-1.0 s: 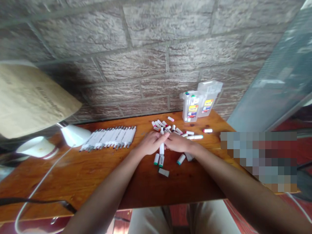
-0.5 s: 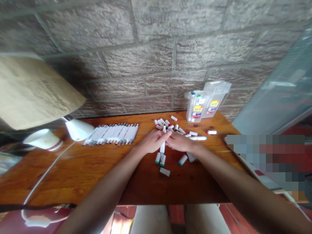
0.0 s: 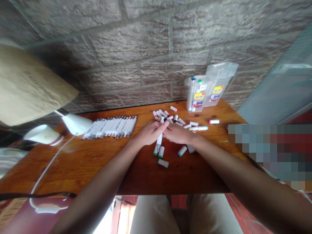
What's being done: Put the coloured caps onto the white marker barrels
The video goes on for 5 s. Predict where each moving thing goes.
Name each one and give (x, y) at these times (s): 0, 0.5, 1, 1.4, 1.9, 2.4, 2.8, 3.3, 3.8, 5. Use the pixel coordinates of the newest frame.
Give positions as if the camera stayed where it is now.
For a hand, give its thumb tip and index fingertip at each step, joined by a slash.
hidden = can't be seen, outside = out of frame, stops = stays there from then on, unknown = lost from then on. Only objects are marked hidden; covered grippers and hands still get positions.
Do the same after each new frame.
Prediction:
left hand: (168, 124)/(161, 136) (168, 124)/(161, 136) (168, 124)/(163, 137) (169, 124)/(162, 140) stops
right hand: (155, 126)/(159, 136) (155, 126)/(161, 138) (155, 126)/(164, 138) (156, 127)/(164, 140) (155, 126)/(163, 139) (155, 127)/(167, 141) (155, 126)/(164, 140) (155, 127)/(162, 141) (155, 127)/(159, 140) (155, 127)/(161, 141)

